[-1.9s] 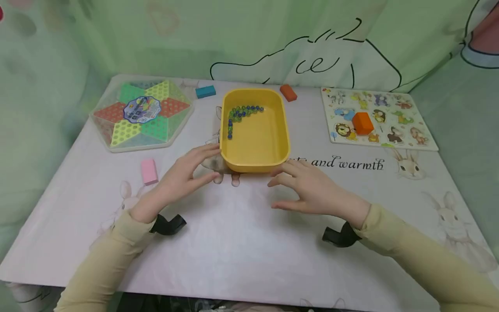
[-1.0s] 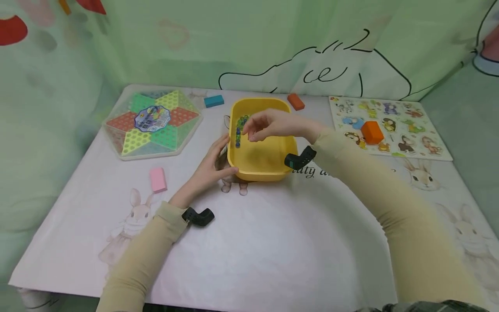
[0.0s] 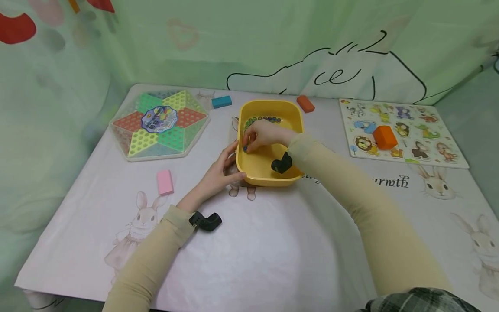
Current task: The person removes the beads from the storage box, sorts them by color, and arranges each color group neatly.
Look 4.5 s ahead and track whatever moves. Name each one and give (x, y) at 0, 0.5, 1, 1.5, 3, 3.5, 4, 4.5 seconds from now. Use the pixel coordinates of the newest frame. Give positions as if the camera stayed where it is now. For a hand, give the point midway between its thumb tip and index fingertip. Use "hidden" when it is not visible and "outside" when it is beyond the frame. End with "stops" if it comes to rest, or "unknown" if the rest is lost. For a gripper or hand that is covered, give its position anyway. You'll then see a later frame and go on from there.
blue glass bead: (245, 149) (247, 148) (250, 147) (242, 181) (236, 203) stops
right hand: (257, 148) (259, 144) (263, 148) (256, 182) (248, 204) (249, 206) (256, 177) (260, 144)

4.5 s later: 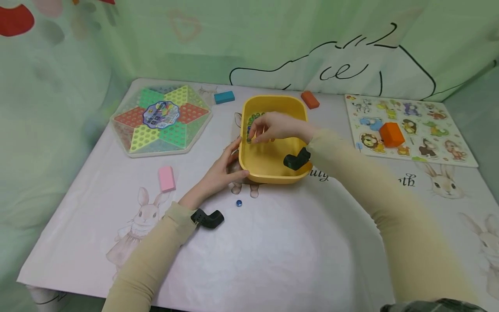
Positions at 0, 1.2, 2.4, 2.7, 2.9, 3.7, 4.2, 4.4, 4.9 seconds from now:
right hand: (264, 141) (264, 140) (262, 210) (259, 205) (258, 205) (264, 203) (267, 147) (265, 137) (261, 137)

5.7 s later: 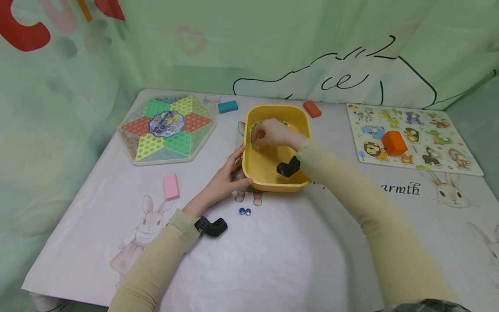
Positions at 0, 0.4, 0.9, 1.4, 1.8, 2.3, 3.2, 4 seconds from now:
green glass bead: (253, 144) (252, 140) (253, 159) (243, 201) (240, 222) (239, 229) stops
right hand: (266, 143) (266, 141) (267, 160) (255, 203) (252, 224) (252, 230) (255, 214) (267, 142)

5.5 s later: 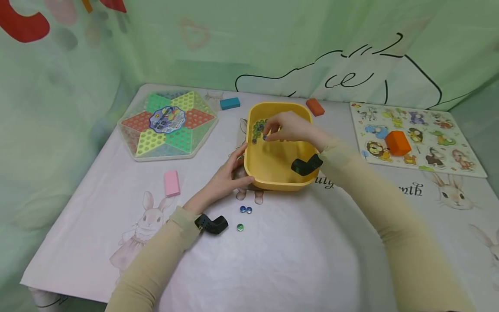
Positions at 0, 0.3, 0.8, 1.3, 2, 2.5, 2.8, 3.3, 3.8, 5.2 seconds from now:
blue glass bead: (264, 137) (265, 140) (265, 170) (256, 210) stops
blue glass bead: (254, 141) (254, 141) (254, 141) (254, 141) (254, 141) (254, 141) (254, 141) (254, 141) (254, 156) (269, 165)
right hand: (277, 138) (278, 142) (279, 172) (269, 211) (269, 210) (268, 211) (271, 213) (270, 152) (266, 154) (281, 167)

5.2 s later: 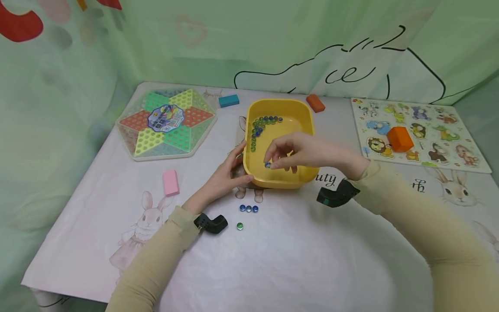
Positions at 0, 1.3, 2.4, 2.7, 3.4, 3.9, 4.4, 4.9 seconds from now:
blue glass bead: (267, 165) (262, 209) stops
green glass bead: (253, 149) (253, 149) (253, 149) (253, 149) (253, 149) (256, 152) (262, 154) (260, 167)
right hand: (280, 166) (273, 210) (277, 202) (271, 155) (265, 147) (266, 152) (275, 153) (272, 170)

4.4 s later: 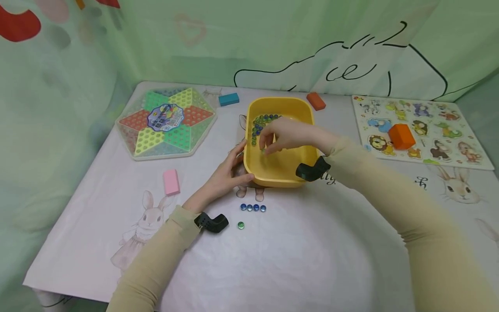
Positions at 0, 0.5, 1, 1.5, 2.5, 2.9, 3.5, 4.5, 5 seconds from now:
green glass bead: (263, 153) (261, 166) (254, 207) (249, 223) stops
right hand: (275, 152) (273, 169) (265, 210) (259, 226) (260, 226) (267, 214) (261, 226) (262, 218) (272, 147)

